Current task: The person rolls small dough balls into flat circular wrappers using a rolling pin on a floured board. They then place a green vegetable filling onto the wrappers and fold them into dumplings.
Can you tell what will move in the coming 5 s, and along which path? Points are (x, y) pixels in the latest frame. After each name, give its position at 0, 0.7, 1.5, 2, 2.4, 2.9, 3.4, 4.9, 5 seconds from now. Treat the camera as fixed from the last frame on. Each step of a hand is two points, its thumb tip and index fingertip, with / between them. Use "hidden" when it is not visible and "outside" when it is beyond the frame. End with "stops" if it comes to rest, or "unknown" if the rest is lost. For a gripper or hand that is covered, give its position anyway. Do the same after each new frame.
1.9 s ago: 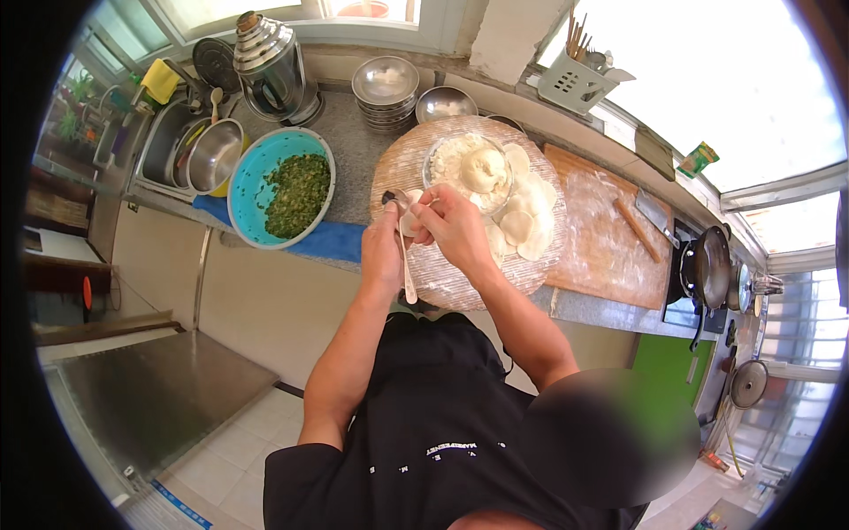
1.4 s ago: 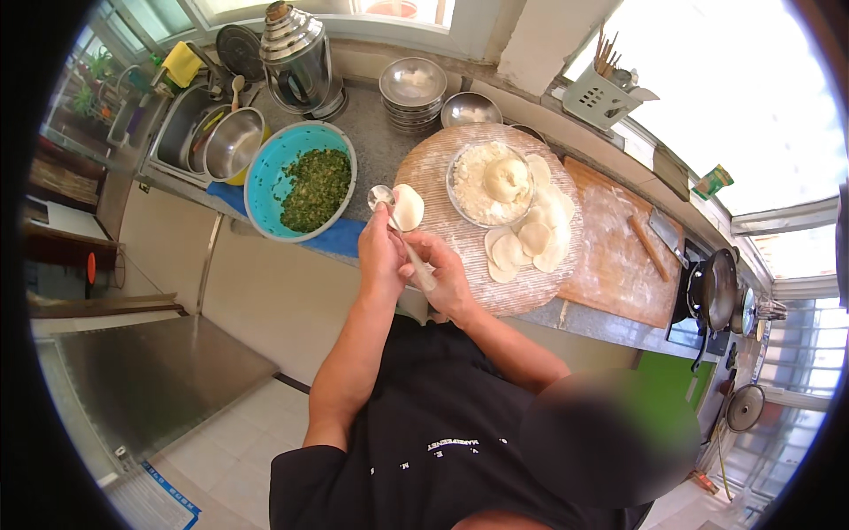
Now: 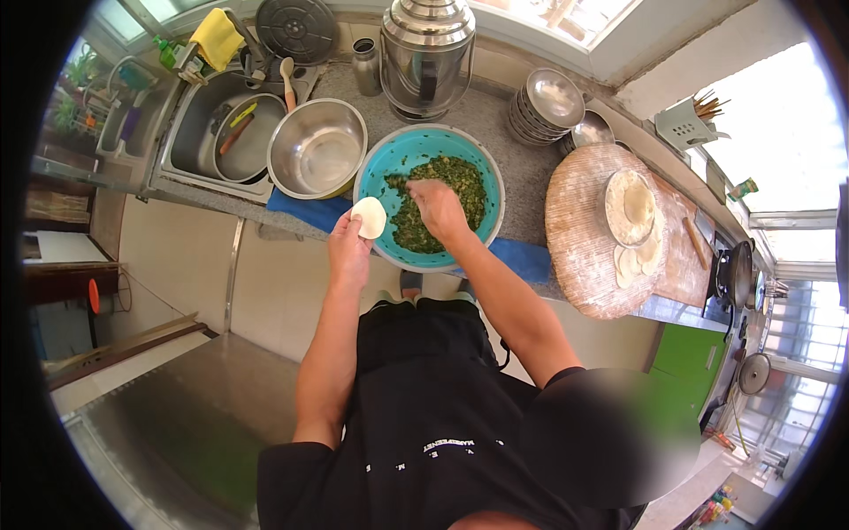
metal spoon: (413, 189) (423, 244) (443, 252) (477, 226) (484, 225) (496, 224) (481, 228) (467, 264) (475, 270)
round dumpling wrapper: (367, 217) (369, 215) (376, 218) (400, 216) (457, 206) (464, 200) (457, 207) (445, 215) (456, 216)
left hand: (355, 213)/(362, 204) (357, 212)/(363, 204) (364, 214)/(371, 206) (390, 208)/(400, 201) (438, 190)/(460, 192) (448, 186)/(466, 185) (438, 195)/(455, 194) (432, 199)/(448, 197) (443, 200)/(458, 199)
right hand: (415, 194)/(411, 187) (435, 252)/(427, 241) (461, 249)/(454, 247) (503, 228)/(489, 226) (502, 254)/(499, 238) (513, 261)/(514, 244) (503, 252)/(495, 240) (469, 271)/(469, 249) (484, 254)/(484, 233)

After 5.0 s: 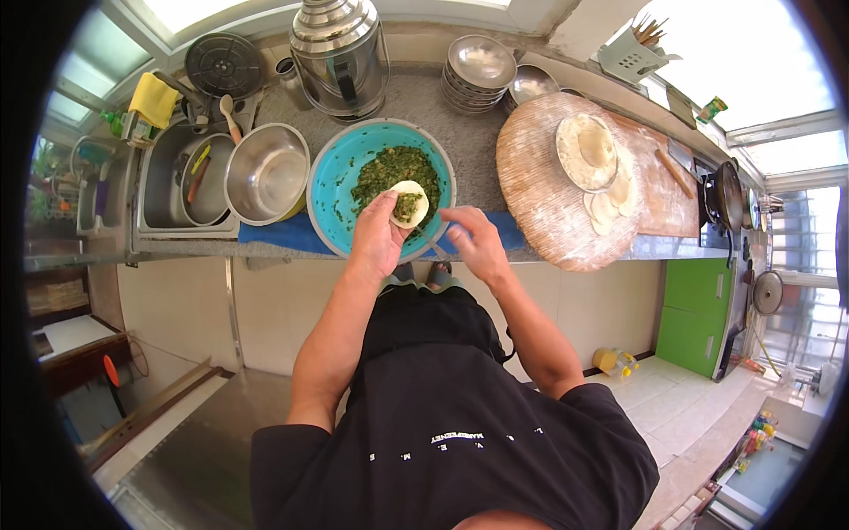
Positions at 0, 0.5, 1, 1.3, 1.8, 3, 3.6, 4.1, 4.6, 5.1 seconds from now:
round dumpling wrapper: (407, 204) (442, 204) (446, 210) (433, 210) (425, 216) (428, 228) (427, 227) (433, 227) (441, 216) (445, 218)
left hand: (390, 192)/(406, 187) (425, 190)/(442, 184) (426, 197)/(444, 192) (420, 197)/(434, 193) (416, 205)/(432, 201) (437, 238)/(435, 191) (440, 238)/(438, 179) (443, 239)/(438, 169) (446, 224)/(435, 165) (446, 220)/(433, 168)
right hand: (443, 234)/(439, 213) (455, 230)/(457, 196) (465, 241)/(453, 225) (449, 237)/(442, 225) (436, 213)/(435, 200) (441, 227)/(441, 218) (444, 235)/(440, 224) (447, 233)/(443, 217) (449, 214)/(452, 207) (451, 212)/(449, 201)

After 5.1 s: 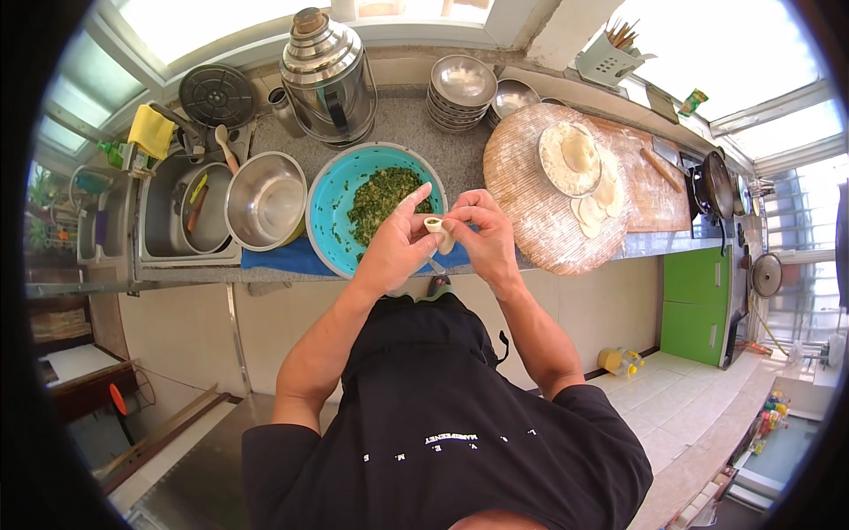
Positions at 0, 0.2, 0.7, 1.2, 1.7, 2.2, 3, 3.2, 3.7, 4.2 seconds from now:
round dumpling wrapper: (439, 233) (440, 234) (440, 239) (439, 244) (423, 204) (425, 209) stops
left hand: (440, 235)/(424, 187) (440, 236)/(427, 194) (442, 239)/(429, 183) (440, 236)/(428, 182) (414, 200)/(420, 184) (424, 208)/(425, 197) (432, 208)/(432, 196) stops
right hand: (444, 227)/(441, 217) (445, 225)/(443, 219) (440, 226)/(440, 222) (434, 222)/(431, 216) (438, 217)/(440, 205) (442, 214)/(443, 204) stops

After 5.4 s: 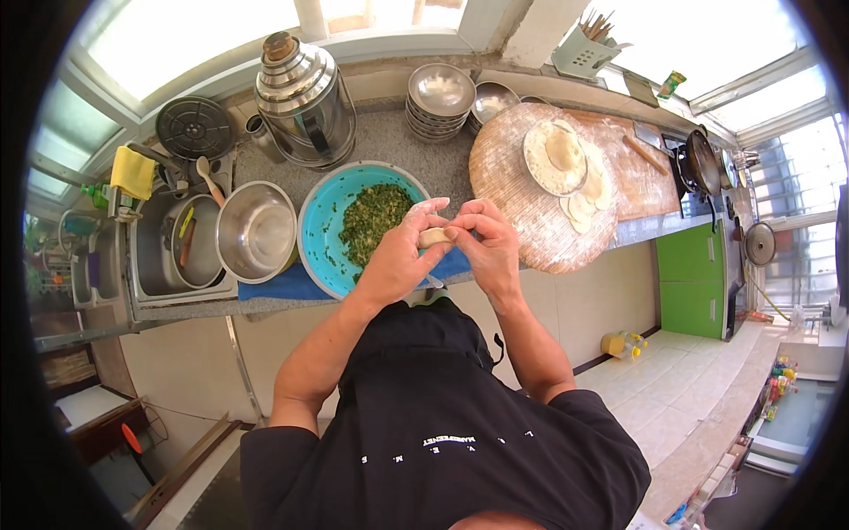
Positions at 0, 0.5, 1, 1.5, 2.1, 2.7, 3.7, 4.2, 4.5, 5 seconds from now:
round dumpling wrapper: (434, 237) (435, 239) (444, 247) (448, 249) (450, 257) (451, 267) (451, 230) (502, 227) (539, 222) (548, 217)
left hand: (449, 245)/(442, 200) (451, 250)/(438, 187) (450, 260)/(444, 182) (448, 262)/(445, 184) (449, 268)/(449, 192) (443, 278)/(452, 201) (454, 239)/(458, 216) (499, 225)/(499, 216) (539, 227)/(538, 216) (541, 220)/(543, 206)
right hand: (447, 233)/(450, 228) (448, 236)/(448, 228) (445, 238)/(445, 232) (450, 235)/(449, 230) (453, 241)/(450, 242) (449, 252)/(445, 250) (481, 227)/(453, 217) (508, 230)/(501, 221) (553, 228)/(548, 222) (576, 212)/(583, 210)

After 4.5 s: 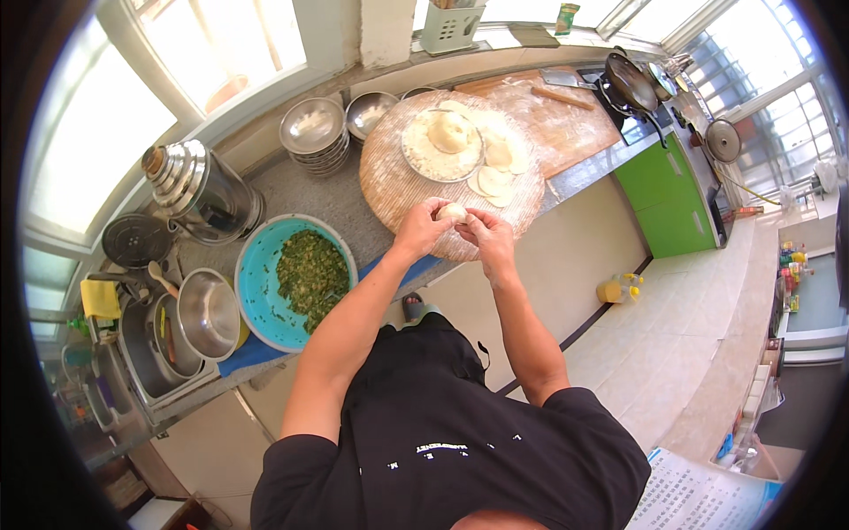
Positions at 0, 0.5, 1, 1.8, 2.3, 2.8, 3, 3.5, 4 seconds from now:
metal spoon: (353, 307) (353, 307) (353, 307) (353, 307) (353, 307) (353, 307) (325, 318) (285, 245) (270, 291)
round dumpling wrapper: (452, 213) (467, 203) stops
round dumpling wrapper: (495, 182) (499, 184) (501, 178) (348, 247) (272, 298) (249, 314) (247, 319) (247, 325) (247, 332)
left hand: (455, 218)/(453, 207) (461, 209)/(459, 194) (453, 210)/(450, 201) (325, 242)/(338, 229) (263, 293)/(269, 279) (240, 312)/(245, 297) (240, 317)/(244, 303) (238, 325)/(243, 308) (239, 332)/(244, 316)
right hand: (469, 215)/(464, 210) (496, 186)/(505, 181) (492, 186)/(498, 180) (358, 230)/(355, 220) (336, 265)/(325, 258) (360, 319)/(335, 318) (362, 330)/(342, 327) (299, 236)/(301, 232) (288, 289)/(285, 287)

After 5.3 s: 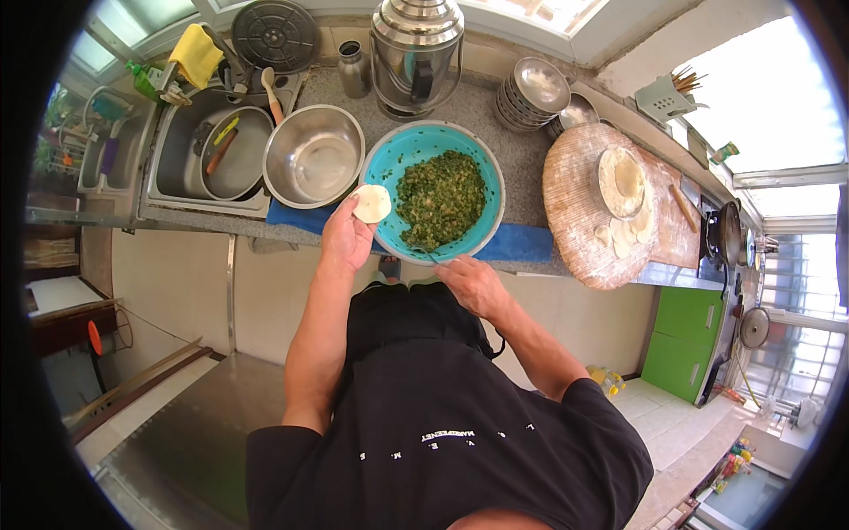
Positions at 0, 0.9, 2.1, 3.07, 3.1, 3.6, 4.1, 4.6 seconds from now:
metal spoon: (427, 256) (446, 251) (467, 209) (481, 204) (481, 204) (474, 213) (453, 222) (495, 213)
round dumpling wrapper: (371, 203) (374, 203) (439, 194) (430, 190) (430, 190) (431, 201) (433, 206) (403, 192)
left hand: (353, 195)/(366, 186) (354, 194)/(369, 186) (415, 168)/(442, 174) (403, 161)/(437, 167) (403, 161)/(437, 167) (405, 168)/(440, 179) (403, 168)/(439, 184) (364, 177)/(402, 171)
right hand: (448, 281)/(439, 270) (467, 246)/(459, 248) (499, 240)/(494, 226) (532, 208)/(517, 209) (531, 207)/(516, 208) (499, 209)/(494, 215) (460, 239)/(466, 238) (533, 217)/(519, 221)

